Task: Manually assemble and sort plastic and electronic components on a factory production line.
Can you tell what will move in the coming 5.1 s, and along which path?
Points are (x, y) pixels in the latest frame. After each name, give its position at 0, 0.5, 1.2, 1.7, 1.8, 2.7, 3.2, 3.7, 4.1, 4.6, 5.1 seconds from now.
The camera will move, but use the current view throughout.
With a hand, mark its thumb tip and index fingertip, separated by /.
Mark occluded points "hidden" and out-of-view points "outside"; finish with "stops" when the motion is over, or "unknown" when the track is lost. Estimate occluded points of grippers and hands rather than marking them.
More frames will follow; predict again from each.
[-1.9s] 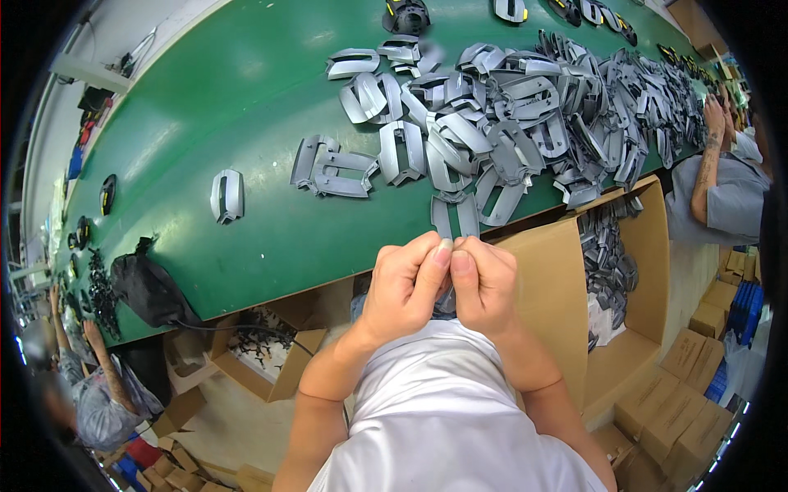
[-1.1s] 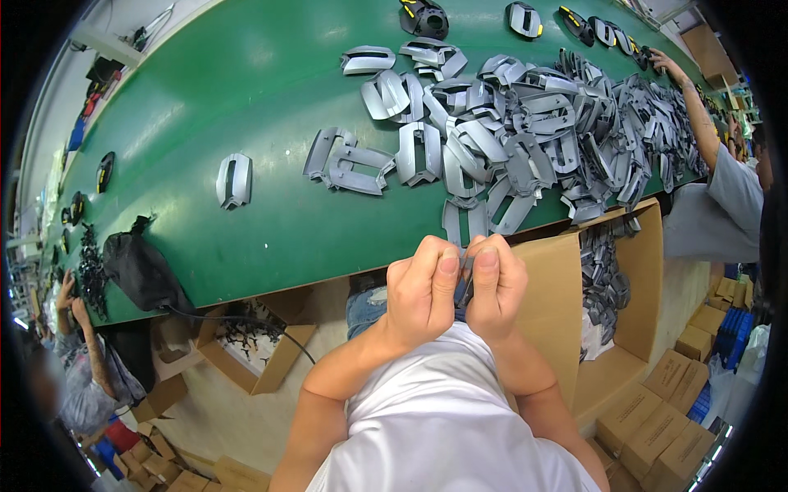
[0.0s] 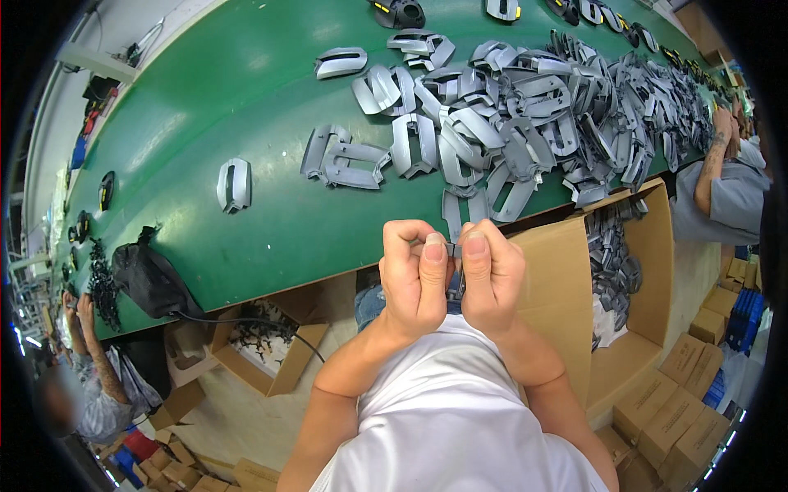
gray slotted mouse cover: (454, 268) (458, 267) (456, 242) (484, 262) (490, 266) (479, 248) (494, 235) (488, 234) (487, 230) (502, 240) (502, 202)
black and yellow mouse shell: (398, 11) (398, 11) (398, 11) (378, 16) (377, 18) (409, 26) (440, 41) (435, 38) (438, 22) (479, 61) (529, 210)
left hand: (436, 242)/(433, 238) (442, 246)/(432, 246) (445, 221)/(440, 223) (389, 0)/(336, 10) (398, 13)/(344, 8) (427, 22)/(407, 9) (453, 30)/(444, 23) (450, 25)/(444, 21) (438, 8)/(439, 11) (475, 53)/(471, 42) (498, 201)/(489, 178)
right hand: (472, 237)/(473, 262) (473, 236)/(471, 258) (462, 242)/(461, 244) (489, 282)/(490, 263) (491, 287)/(492, 269) (486, 263)/(485, 244) (500, 250)/(502, 231) (495, 246)/(495, 227) (492, 243)/(493, 225) (520, 235)/(524, 207) (518, 209)/(539, 171)

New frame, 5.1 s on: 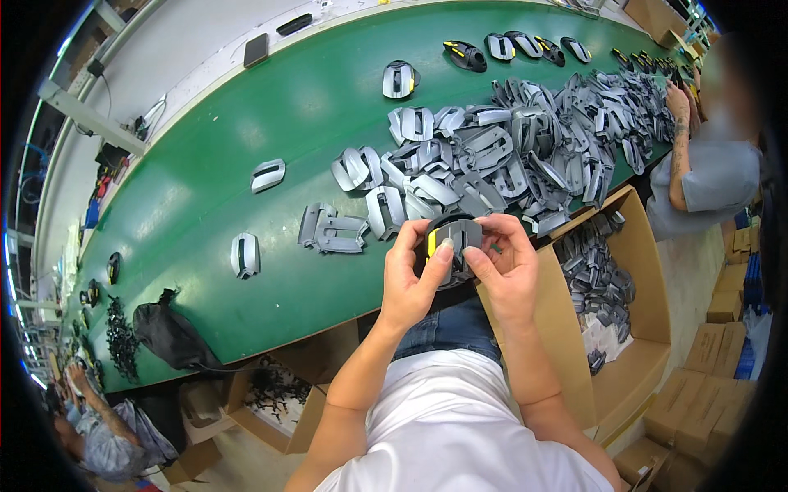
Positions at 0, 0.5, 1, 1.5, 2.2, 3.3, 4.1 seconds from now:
gray slotted mouse cover: (458, 247) (445, 248) (422, 298) hidden hidden hidden hidden
black and yellow mouse shell: (451, 247) (441, 256) (440, 267) (457, 264) (454, 280) (454, 283) (266, 150)
left hand: (451, 247)/(445, 230) (444, 255)/(439, 241) (386, 263)/(427, 219) (439, 267)/(447, 250) (438, 268)/(431, 278) (429, 273)/(432, 264) (282, 142)/(253, 144)
right hand: (472, 250)/(486, 215) (461, 272)/(463, 239) (463, 299)/(460, 288) (487, 285)/(486, 250) (480, 286)/(465, 269) (476, 294)/(469, 275) (475, 281)/(472, 253)

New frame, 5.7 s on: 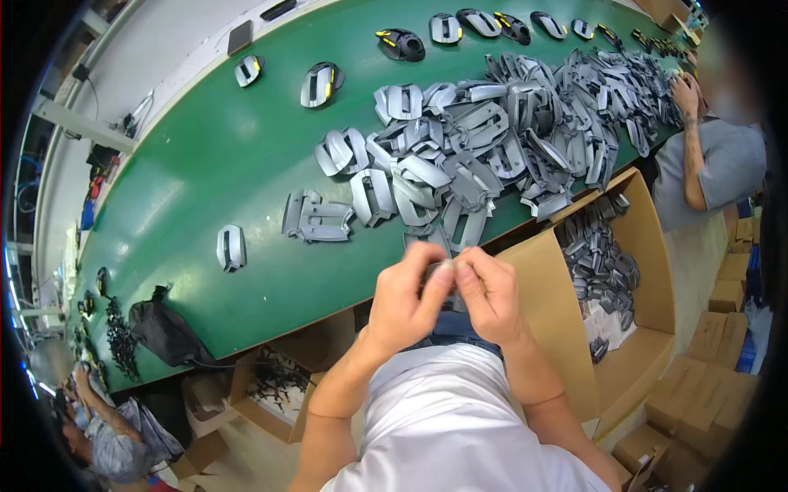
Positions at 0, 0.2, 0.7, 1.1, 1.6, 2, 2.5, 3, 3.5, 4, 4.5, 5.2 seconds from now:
gray slotted mouse cover: (446, 276) (463, 299) (453, 287) (455, 293) (452, 289) (451, 292) (449, 291) (449, 289) (448, 287) (446, 289) (437, 295) (433, 319)
left hand: (451, 264)/(445, 270) (465, 270)/(460, 286) (456, 259)/(456, 273) (449, 267)/(456, 281) (446, 264)/(450, 270) (447, 279)/(449, 279) (449, 267)/(451, 274) (450, 267)/(452, 273) (451, 277)/(450, 279) (441, 267)/(445, 273) (437, 264)/(445, 274) (444, 266)/(437, 273)
right hand: (464, 266)/(464, 274) (471, 266)/(473, 281) (470, 265)/(471, 284) (489, 261)/(475, 284) (478, 260)/(471, 282) (478, 264)/(471, 285) (476, 265)/(471, 285) (479, 265)/(471, 286) (473, 257)/(471, 282) (474, 261)/(470, 284) (471, 275)/(464, 290) (464, 295)/(459, 299)

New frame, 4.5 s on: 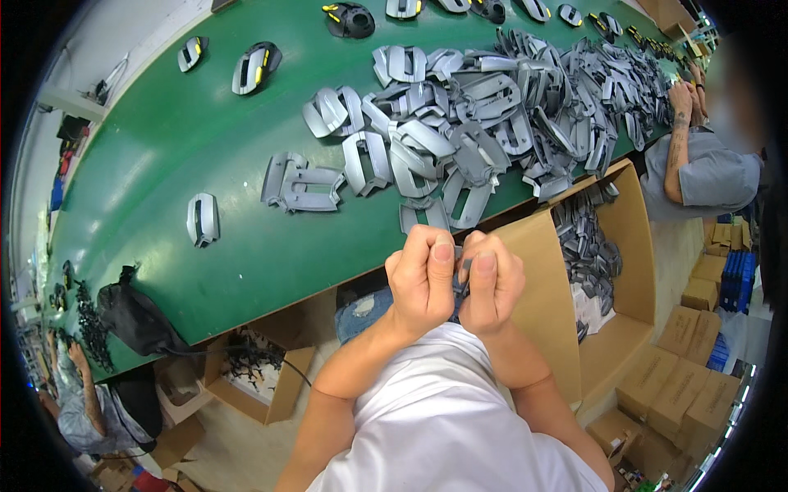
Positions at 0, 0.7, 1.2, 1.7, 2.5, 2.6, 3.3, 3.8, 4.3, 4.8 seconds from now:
gray slotted mouse cover: (461, 278) (451, 306) (448, 314) (440, 314) (437, 315) (438, 315) (449, 279) (451, 225) (490, 250) (484, 236)
black and yellow mouse shell: (348, 20) (348, 20) (348, 20) (348, 20) (348, 20) (348, 20) (348, 20) (348, 20) (297, 41) (346, 52)
left hand: (445, 240)/(448, 251) (452, 243)/(441, 250) (458, 259)/(440, 263) (452, 251)/(441, 255) (448, 255)/(438, 260) (449, 252)/(439, 257) (439, 233)/(434, 231) (449, 200)/(437, 185) (316, 18)/(273, 30) (370, 59)/(344, 39)
right hand: (483, 254)/(469, 269) (471, 276)/(465, 279) (471, 283)/(464, 291) (465, 286)/(462, 292) (459, 286)/(458, 289) (459, 281)/(459, 288) (489, 259)/(482, 249) (493, 233)/(479, 237) (518, 260)/(508, 248) (512, 248)/(505, 244)

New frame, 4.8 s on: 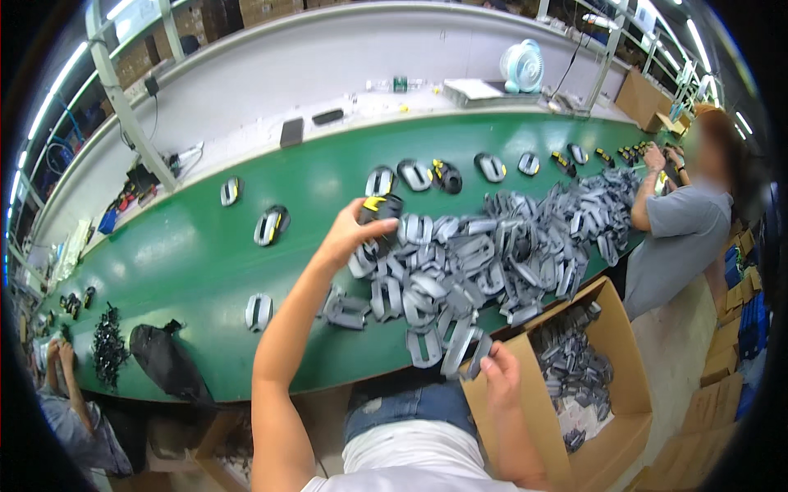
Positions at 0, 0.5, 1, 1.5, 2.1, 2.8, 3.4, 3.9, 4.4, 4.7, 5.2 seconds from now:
gray slotted mouse cover: (467, 349) (454, 328) (453, 336) (451, 343) hidden hidden hidden hidden hidden hidden hidden
black and yellow mouse shell: (380, 219) (444, 337) (450, 341) (448, 350) (441, 341) (436, 341) (439, 341) (452, 345) (450, 345) (444, 351) (421, 334)
left hand: (395, 222)/(379, 202) (441, 321)/(447, 313) (456, 339)/(451, 332) (451, 352)/(447, 341) (424, 335)/(444, 322) (419, 329)/(420, 324) (422, 328)/(429, 342) (431, 337)/(439, 341) (437, 346)/(433, 347) (431, 351)/(427, 352) (396, 321)/(401, 326)
right hand: (488, 357)/(483, 355) (471, 344)/(471, 342) (465, 348)/(473, 333) (463, 362)/(461, 350) (461, 372)/(450, 362) (444, 357)/(448, 351) (450, 359)/(452, 348) (462, 365)/(459, 355) (449, 360)/(451, 351) (443, 365)/(446, 354) (440, 368)/(444, 342)

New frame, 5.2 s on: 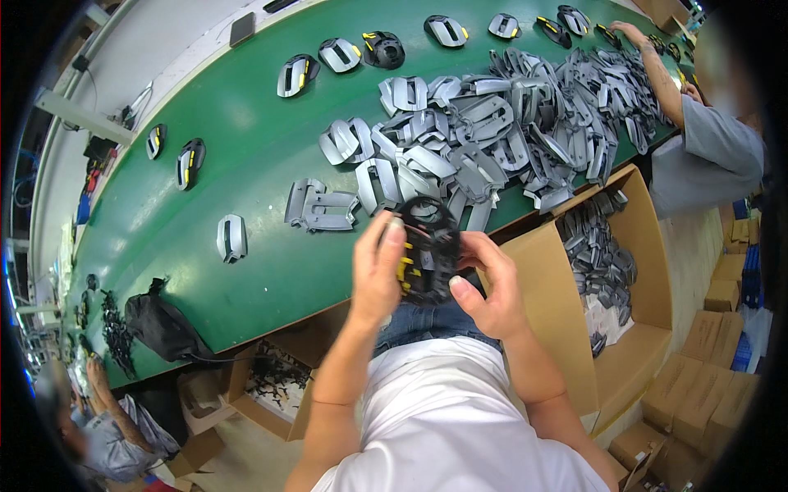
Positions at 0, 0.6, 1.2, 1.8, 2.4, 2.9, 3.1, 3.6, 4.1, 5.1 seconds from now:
black and yellow mouse shell: (426, 250) (245, 122) (221, 141) stops
gray slotted mouse cover: (339, 141) (339, 141) (328, 141) (420, 216) (406, 232) (446, 265) (449, 274) (456, 275) (459, 276) (479, 276)
gray slotted mouse cover: (361, 139) (361, 139) (341, 138) (432, 174) (366, 146) stops
left hand: (393, 223)/(401, 226) (261, 119)/(241, 121) (353, 146)/(323, 128) (421, 220)/(400, 212) (401, 237)/(391, 228) (443, 234)/(444, 262) (448, 236)/(447, 266) (439, 237)/(444, 263) (450, 242)/(451, 261) (476, 247)/(476, 257)
right hand: (456, 279)/(458, 242) (489, 260)/(495, 224) (486, 262)/(487, 229) (461, 211)/(460, 195) (433, 228)/(433, 228) (452, 242)/(456, 260) (459, 243)/(463, 262) (475, 244)/(469, 268) (473, 249)/(468, 269) (500, 251)/(489, 272)

